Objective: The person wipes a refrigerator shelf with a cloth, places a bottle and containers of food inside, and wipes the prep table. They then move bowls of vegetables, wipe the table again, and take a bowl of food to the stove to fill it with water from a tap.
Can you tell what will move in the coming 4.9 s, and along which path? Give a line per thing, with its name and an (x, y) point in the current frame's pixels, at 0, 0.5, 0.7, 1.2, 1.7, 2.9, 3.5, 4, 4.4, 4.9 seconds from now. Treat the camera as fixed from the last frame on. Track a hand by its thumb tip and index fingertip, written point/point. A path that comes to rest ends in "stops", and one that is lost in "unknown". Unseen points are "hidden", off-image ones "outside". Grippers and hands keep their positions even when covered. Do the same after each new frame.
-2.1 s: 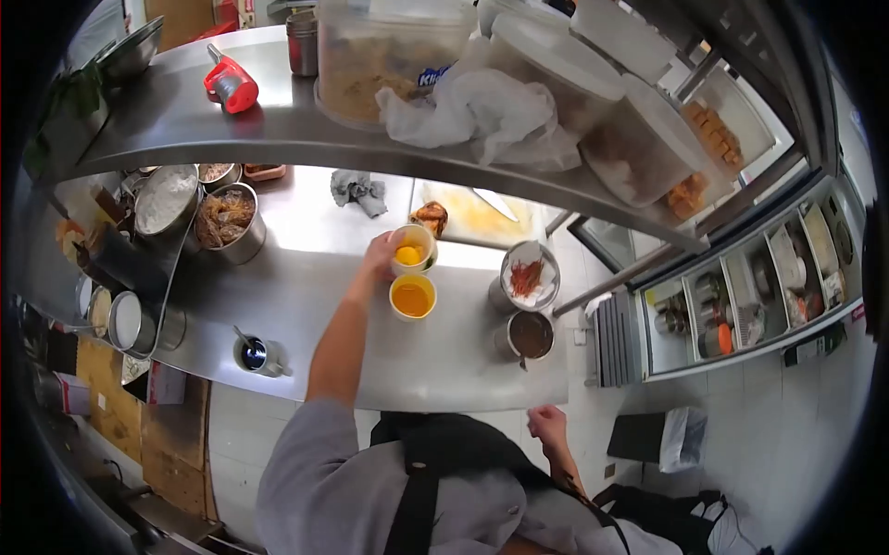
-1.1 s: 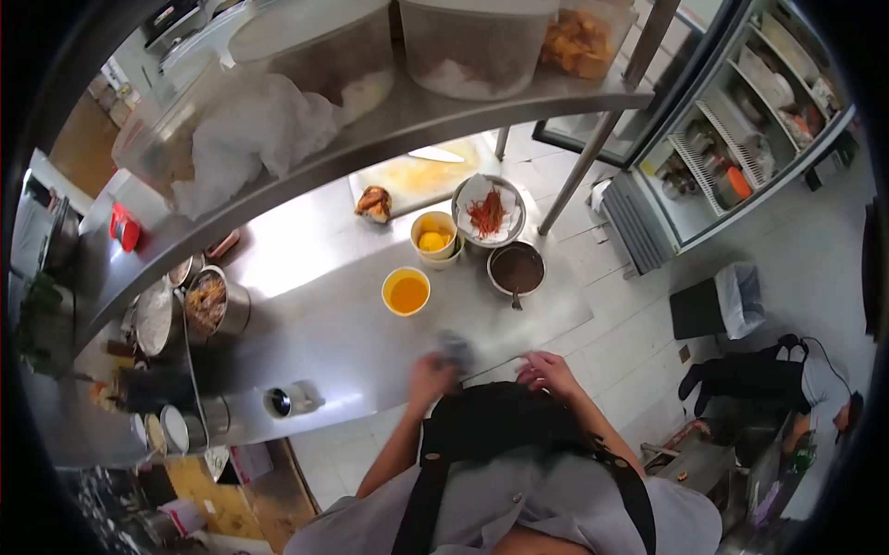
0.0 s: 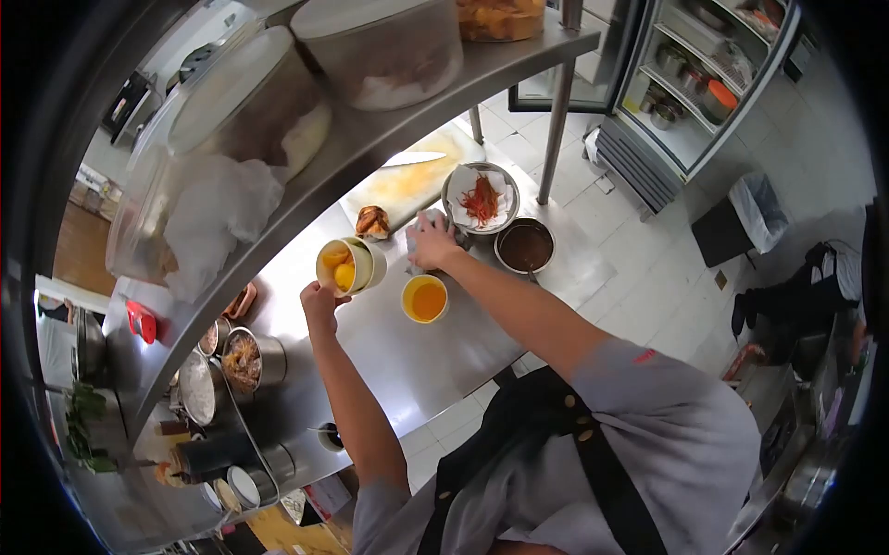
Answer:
paper cup of egg yolks: (349, 266) (426, 239) (431, 233) stops
paper cup of beaten egg: (424, 298) (424, 298) (424, 298) (463, 269) stops
gray cleaning cloth: (421, 236) (488, 290) (546, 304) (565, 252) (581, 151) (573, 252) (571, 214) (568, 216) (619, 291) (451, 363)
steel pot of brown sauce: (524, 246) (524, 246) (524, 246) (524, 246) (522, 253) (553, 315) (546, 274) (548, 268) (514, 251) (509, 253)
left hand: (333, 277)/(339, 276) (412, 238)/(412, 243) (408, 268)/(393, 282) (492, 285)/(490, 286) (517, 271)/(516, 276) (550, 345)/(551, 350) (540, 305)/(541, 307) (540, 297)/(541, 300) (513, 280)/(507, 283) (346, 393)/(347, 390)
right hand: (421, 255)/(420, 226) (481, 316)/(478, 293) (544, 322)/(542, 299) (566, 265)/(564, 246) (572, 144)/(567, 141) (569, 240)/(559, 236) (569, 229)/(562, 210) (575, 239)/(562, 225) (623, 291)/(609, 283) (462, 375)/(443, 369)

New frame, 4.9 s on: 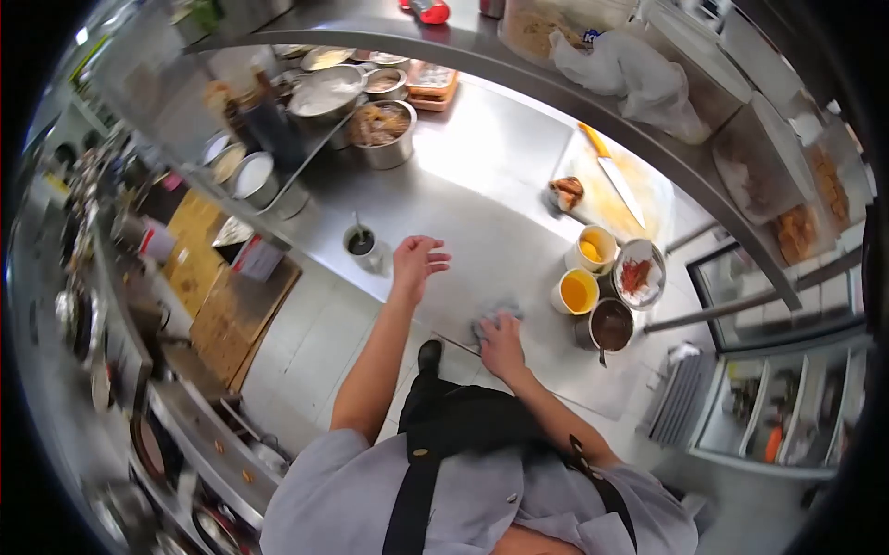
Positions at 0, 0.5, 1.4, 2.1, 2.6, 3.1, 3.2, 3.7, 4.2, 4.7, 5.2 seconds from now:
gray cleaning cloth: (495, 319) (494, 300) (500, 307) (527, 247) stops
steel pot of leafy greens: outside outside outside outside outside outside outside (434, 291) (450, 289) stops
left hand: (431, 236)/(432, 236) (401, 136)/(395, 144) (484, 283)/(485, 279) (369, 341)/(378, 334) (173, 154)/(177, 149) (181, 80)/(189, 75) (187, 81)/(196, 75) (203, 118)/(211, 113) (189, 123)/(191, 118) (166, 43)/(169, 43) (176, 18)/(184, 17)
right hand: (486, 334)/(485, 315) (484, 307)/(495, 296) (503, 313)/(508, 296) (349, 123)/(339, 113) outside outside outside (485, 318)/(491, 325) (451, 281)/(468, 280) outside outside

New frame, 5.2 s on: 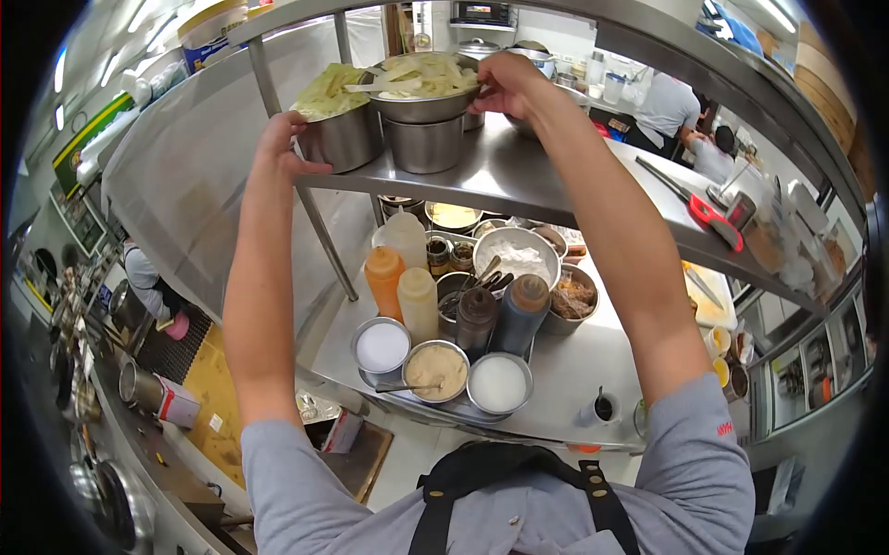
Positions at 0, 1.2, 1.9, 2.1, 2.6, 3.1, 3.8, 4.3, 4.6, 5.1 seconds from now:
shallow steel bowl of sliced pale vegetables: (424, 86) (740, 425) (710, 414) stops
steel container of cabbage: (338, 122) (654, 433) (602, 471) (610, 424) (639, 343) stops
small steel container of carrots: (424, 143) (424, 143) (424, 143) (424, 143) (424, 143) (424, 143) (513, 178) (750, 436) (748, 432) (737, 416)
left hand: (305, 111)/(304, 114) (625, 454)/(634, 426) (573, 481)/(573, 481) (581, 435)/(587, 422) (630, 328)/(628, 328) (619, 342)/(616, 341) (519, 222)/(520, 183) (729, 444)/(749, 441) (687, 465)/(716, 432) (483, 91)/(457, 101)
right hand: (477, 68)/(476, 72) (753, 437)/(751, 443) (738, 415)/(737, 418) (748, 371)/(748, 366) (702, 362)/(699, 346) (737, 344)/(732, 335) (673, 398)/(666, 389) (747, 451)/(744, 449) (751, 428)/(750, 424) (771, 403)/(769, 404)

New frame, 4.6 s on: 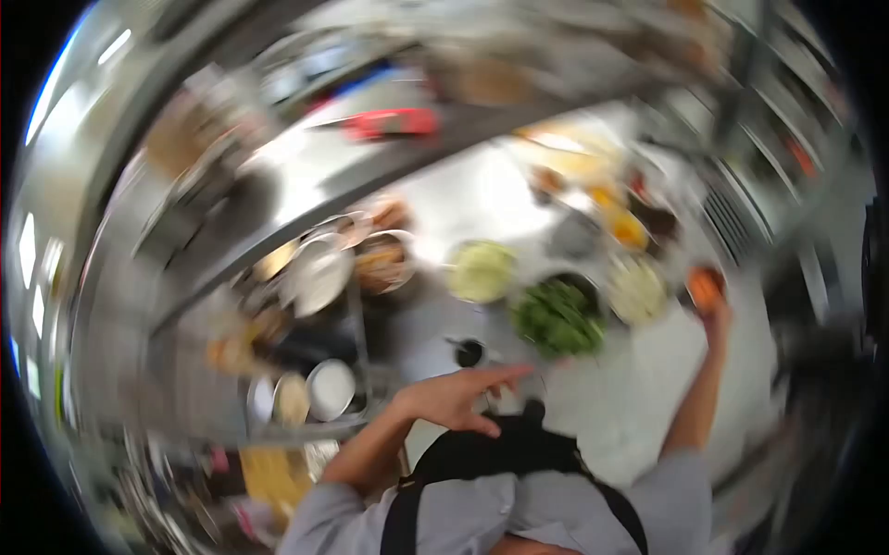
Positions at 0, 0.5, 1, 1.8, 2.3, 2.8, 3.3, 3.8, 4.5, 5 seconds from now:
gray cleaning cloth: (572, 233) (572, 233) (572, 233) (525, 248) (154, 252) (168, 260) (168, 260) (168, 260) (212, 183) (172, 256)
small steel container of carrots: (704, 289) (684, 272) stops
steel pot of white radish pieces: (160, 228) (158, 231) (160, 225) (153, 373) (249, 495) (288, 495) (289, 474) (305, 485) (297, 482) (310, 481)
stack of steel mixing bowls: (219, 170) (219, 170) (219, 170) (219, 170) (219, 170) (219, 170) (152, 183) (131, 228) stops
left hand: (511, 429)/(549, 371) (150, 234)/(157, 240) (154, 214)/(163, 207) (123, 403)/(126, 397) (214, 517)/(209, 505) (248, 512)/(246, 509) (246, 495)/(245, 491) (267, 501)/(263, 496) (256, 497)/(258, 491) (268, 499)/(267, 495)
right hand: (707, 282)/(704, 276) (703, 250)/(702, 253) (480, 262)/(483, 248) (546, 246)/(533, 237) (163, 244)/(151, 235) (162, 239)/(152, 206) (147, 219)/(144, 202) (132, 252)/(124, 238) (206, 200)/(211, 180) (167, 265)/(174, 255)

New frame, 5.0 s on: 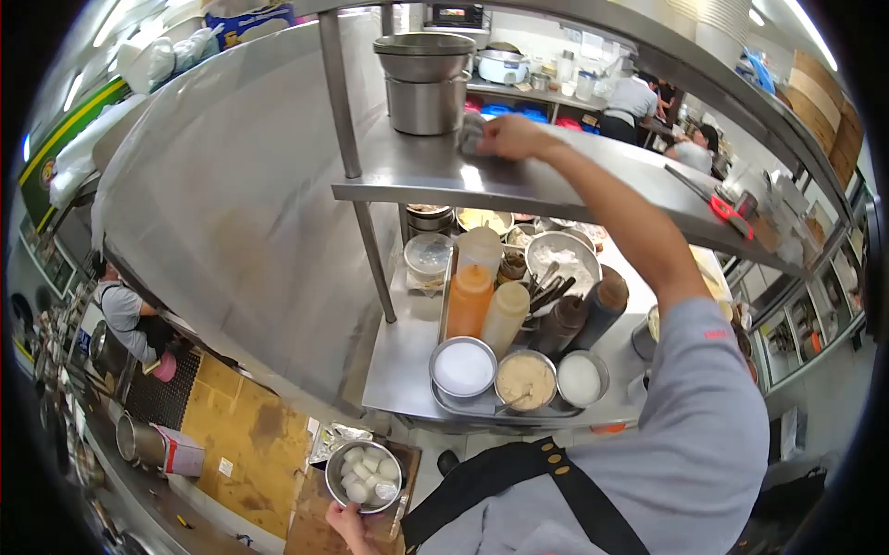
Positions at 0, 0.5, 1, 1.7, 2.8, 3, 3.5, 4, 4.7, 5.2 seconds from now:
gray cleaning cloth: (472, 136) (553, 124) (330, 204) (344, 176) (468, 175) (601, 173) (677, 194) (665, 212) (648, 234) (705, 338)
steel pot of white radish pieces: (365, 476) (383, 477) (389, 479) (394, 488) (416, 491) (420, 487) (407, 485) (403, 494) (509, 499) (622, 456)
left hand: (354, 499)/(352, 493) (371, 500)/(367, 493) (374, 500)/(372, 494) (386, 511)/(383, 501) (404, 514)/(404, 509) (403, 509)/(404, 506) (391, 505)/(388, 495) (386, 517)/(389, 514) (493, 523)/(493, 520) (609, 480)/(608, 469)
right hand: (475, 139)/(480, 137) (561, 132)/(561, 126) (406, 176)/(402, 158) (435, 144)/(430, 124) (543, 186)/(533, 179) (641, 203)/(644, 201) (685, 211)/(688, 211) (366, 156)/(361, 150) (714, 257)/(710, 244) (751, 339)/(748, 328)

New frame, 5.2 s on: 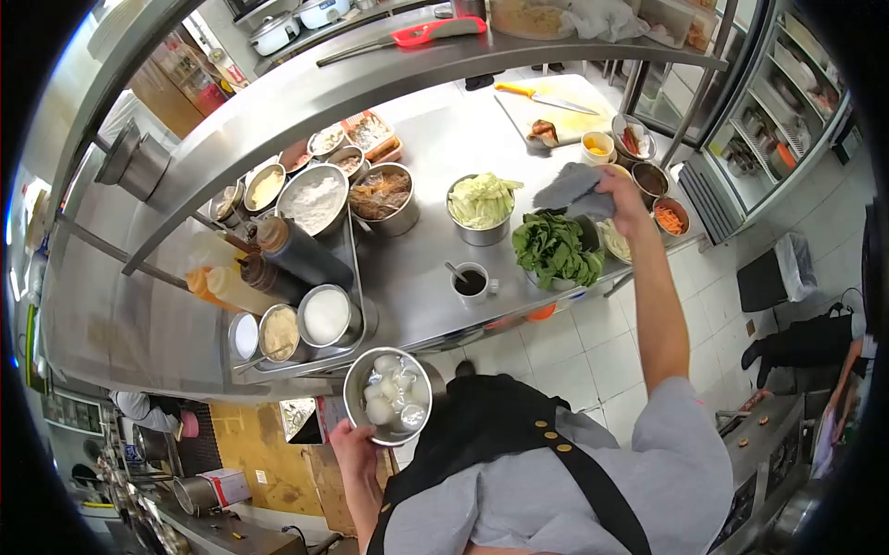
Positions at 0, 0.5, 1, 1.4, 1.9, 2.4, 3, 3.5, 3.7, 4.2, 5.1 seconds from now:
gray cleaning cloth: (574, 190) (511, 141) (506, 151) (506, 151) hidden hidden hidden hidden hidden hidden hidden
steel pot of white radish pieces: (390, 395) (434, 296) (524, 249) (690, 287) (755, 396) (608, 529) (336, 495) (238, 478) (208, 471) (159, 488) (181, 554)
left hand: (368, 426)/(367, 413) (402, 321)/(399, 315) (490, 263)/(491, 255) (662, 278)/(663, 273) (771, 361)/(768, 358) (670, 507)/(664, 514) (514, 506)/(513, 504) (264, 550)/(267, 546) (220, 526)/(220, 522) (156, 510)/(157, 511) (180, 548)/outside
right hand: (597, 180)/(587, 166) (530, 121)/(537, 100) (606, 229)/(603, 231) (717, 294)/(714, 297) (746, 425)/(740, 426) (578, 522)/(579, 515) (329, 473)/(333, 474) (235, 464)/(235, 467) (206, 461)/(205, 462) (154, 476)/(156, 478) outside/(172, 554)

